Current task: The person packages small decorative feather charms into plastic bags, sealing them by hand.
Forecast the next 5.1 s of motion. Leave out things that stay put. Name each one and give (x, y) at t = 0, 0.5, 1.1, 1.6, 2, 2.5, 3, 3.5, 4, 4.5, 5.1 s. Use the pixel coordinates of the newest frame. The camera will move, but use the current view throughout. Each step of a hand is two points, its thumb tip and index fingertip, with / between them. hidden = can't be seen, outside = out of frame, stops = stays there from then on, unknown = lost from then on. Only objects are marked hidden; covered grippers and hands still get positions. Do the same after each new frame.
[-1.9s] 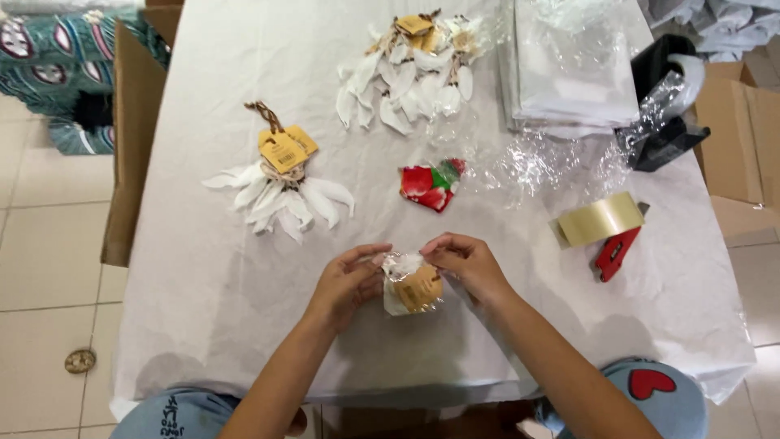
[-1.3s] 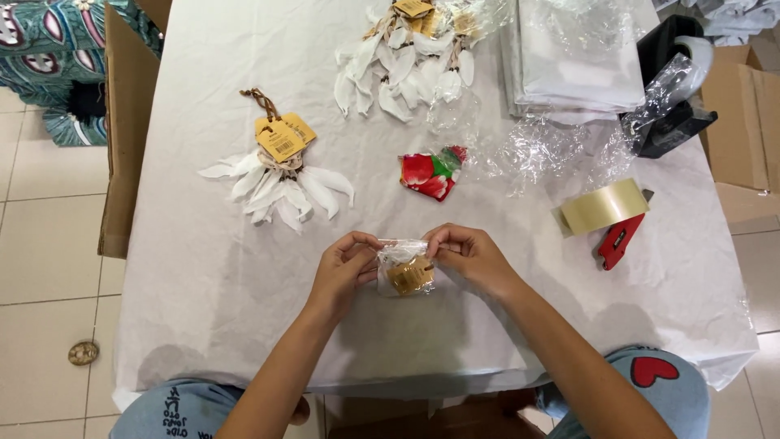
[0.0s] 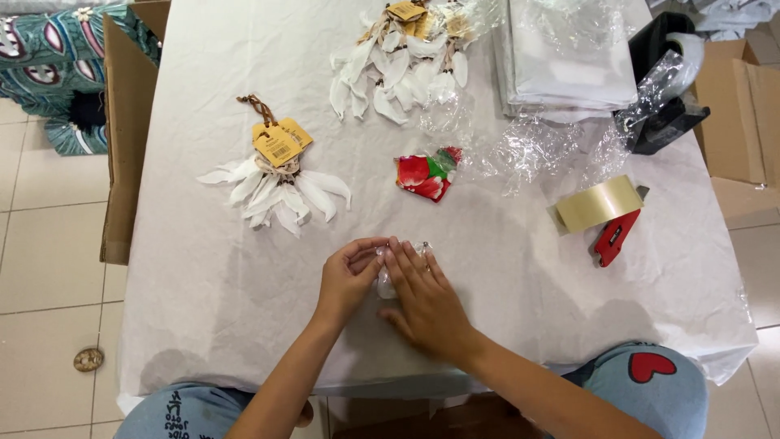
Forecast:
bagged feather charm: (400, 268) (396, 270) (420, 259) (418, 259) (412, 265) (413, 261) (410, 263) (400, 258) (397, 256) (404, 256) (401, 267)
left hand: (386, 258)/(385, 238) (384, 258)/(386, 242) (396, 269)/(399, 233) (383, 252)/(382, 240) (389, 255)/(384, 247) (377, 249)/(375, 245) (381, 254)/(377, 260) (366, 254)/(372, 255) (361, 243)/(366, 241) (384, 258)/(375, 251) (371, 250)/(378, 256)
right hand: (375, 310)/(385, 252) (380, 319)/(408, 255) (422, 256)/(421, 226) (439, 239)/(418, 226) (438, 241)/(426, 237) (440, 235)/(431, 235) (435, 240)/(426, 241) (425, 244)/(418, 245) (429, 243)/(423, 243) (432, 240)/(423, 240) (421, 247)/(416, 246)

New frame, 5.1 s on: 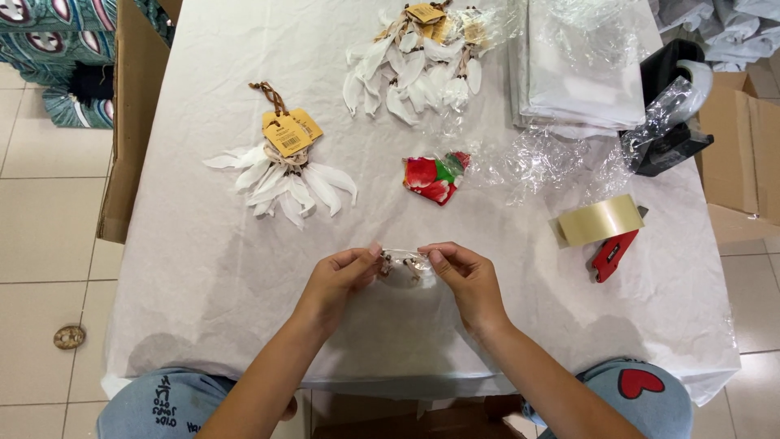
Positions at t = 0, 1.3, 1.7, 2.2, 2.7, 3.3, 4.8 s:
bagged feather charm: (406, 267) (405, 260) (403, 261) (399, 268) (405, 258) (327, 214) (246, 32)
left hand: (377, 248)/(383, 254) (381, 243)/(381, 239) (382, 246)/(378, 246) (373, 245)/(358, 244) (397, 262)/(387, 256) (322, 217)/(312, 213) (262, 49)/(243, 16)
right hand: (429, 249)/(423, 247) (431, 246)/(424, 245) (428, 244)/(425, 242) (423, 248)/(422, 244) (439, 240)/(431, 233) (433, 238)/(434, 220) (432, 243)/(430, 221)

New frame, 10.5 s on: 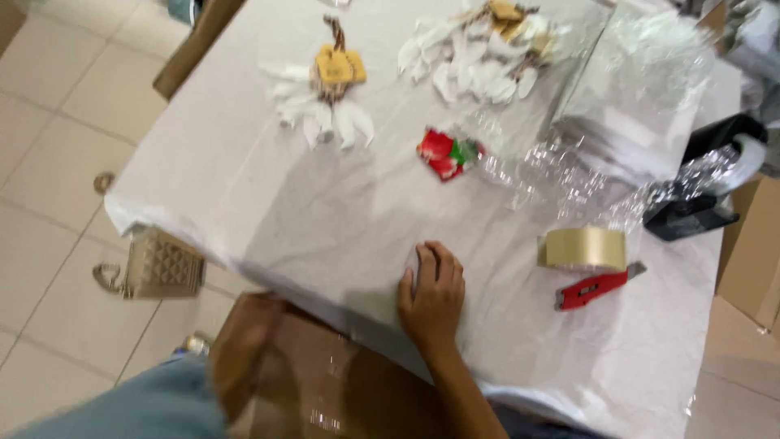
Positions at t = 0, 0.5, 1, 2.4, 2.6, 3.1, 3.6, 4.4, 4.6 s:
white feather charm with yellow tag: (331, 83) (331, 83) (331, 83) (335, 59) (355, 88) (385, 151) (405, 172) (412, 189) (420, 186)
right hand: (409, 267)/(418, 243) (413, 263)/(423, 235) (410, 260)/(420, 233) (416, 230)/(415, 229) (417, 230)/(415, 229) (440, 193)/(434, 181) (429, 168)/(428, 164) (448, 186)/(444, 196) (463, 186)/(459, 191)

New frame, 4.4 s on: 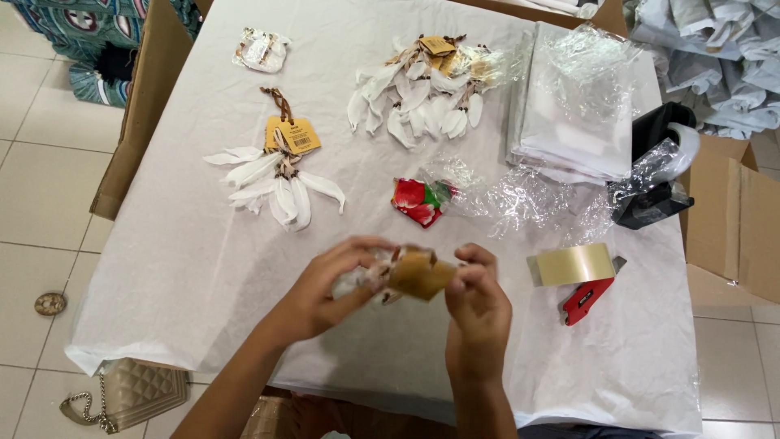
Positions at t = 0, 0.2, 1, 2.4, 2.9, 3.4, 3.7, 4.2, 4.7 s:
white feather charm with yellow tag: (408, 274) (413, 263) (370, 292) (397, 288) (458, 276) (454, 280) (456, 281) (464, 277) (476, 282)
small clear plastic bag: (448, 172) (448, 172) (448, 172) (448, 172) (448, 172) (462, 173) (456, 178) (379, 258) (375, 254)
left hand: (381, 283)/(392, 272) (373, 279)/(373, 292) (370, 237)/(396, 257) (397, 293)/(402, 269) (419, 217)/(420, 189) (432, 186)/(443, 180) (431, 185)/(436, 177) (357, 263)/(356, 245) (386, 273)/(388, 237)
right hand: (452, 279)/(449, 287) (462, 265)/(458, 271) (404, 317)/(401, 319) (395, 294)/(391, 278) (464, 282)/(471, 273) (460, 286)/(467, 272) (459, 288)/(464, 273) (465, 286)/(491, 262) (471, 290)/(499, 265)

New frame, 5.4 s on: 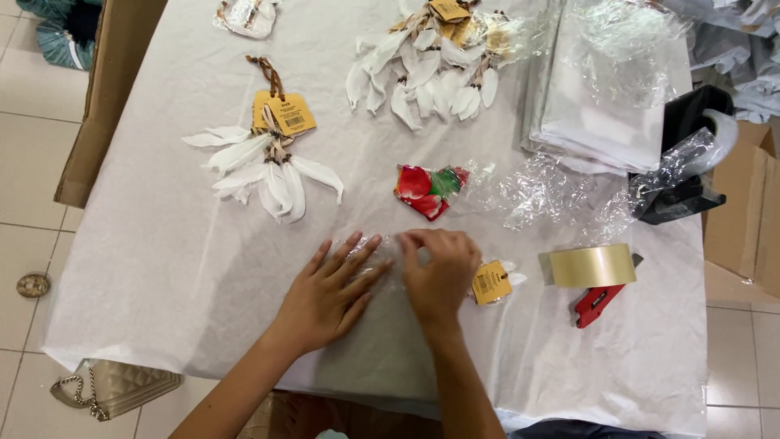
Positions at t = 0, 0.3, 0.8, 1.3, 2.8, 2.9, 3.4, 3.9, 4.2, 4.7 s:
small clear plastic bag: (390, 262) (391, 267) (395, 278) (395, 305) (397, 362) (396, 352) (383, 333) (384, 315) (387, 315) (395, 306)
left hand: (370, 295)/(391, 264) (365, 299)/(389, 266) (398, 300)/(382, 248) (386, 298)/(374, 256) (368, 317)/(380, 324) (369, 308)/(375, 315) (372, 280)/(374, 272) (364, 287)/(383, 279) (376, 298)/(391, 287) (377, 282)/(388, 289)
right hand: (398, 237)/(406, 240) (402, 235)/(407, 240) (407, 243)/(403, 246) (406, 286)/(409, 273) (447, 346)/(418, 335) (436, 329)/(415, 322) (393, 325)/(383, 315) (397, 320)/(387, 307) (400, 310)/(391, 301) (407, 297)/(403, 282)

